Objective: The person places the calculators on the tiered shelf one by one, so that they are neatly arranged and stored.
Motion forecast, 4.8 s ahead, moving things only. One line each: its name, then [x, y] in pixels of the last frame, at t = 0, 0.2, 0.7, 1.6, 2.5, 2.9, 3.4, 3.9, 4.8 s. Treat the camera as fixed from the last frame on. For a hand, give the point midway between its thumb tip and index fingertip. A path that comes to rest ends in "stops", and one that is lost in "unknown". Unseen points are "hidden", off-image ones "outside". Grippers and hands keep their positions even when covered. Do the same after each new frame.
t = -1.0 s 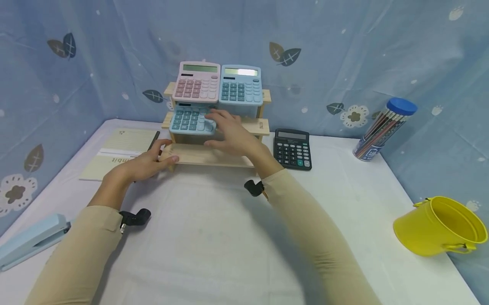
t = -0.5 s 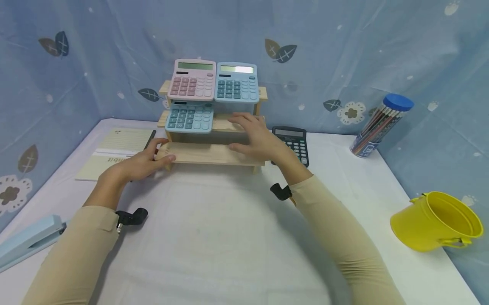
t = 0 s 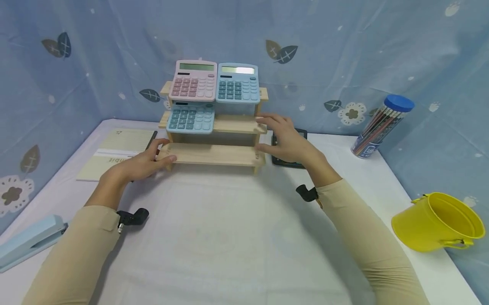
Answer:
right hand: [257, 134] [267, 132] [278, 133] [284, 137] [285, 144] [284, 145] [290, 141] [296, 138] [291, 138]

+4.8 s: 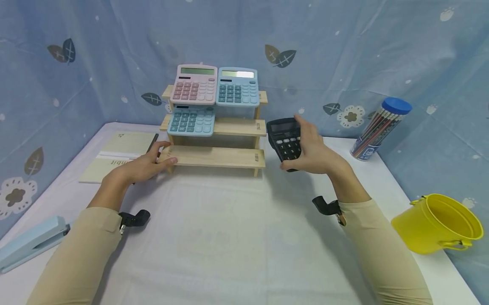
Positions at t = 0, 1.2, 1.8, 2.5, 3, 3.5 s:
black calculator: [290, 143] [254, 141] [244, 135] [238, 128] [235, 124] [234, 123]
right hand: [289, 140] [251, 141] [239, 137] [230, 134] [234, 130] [232, 127]

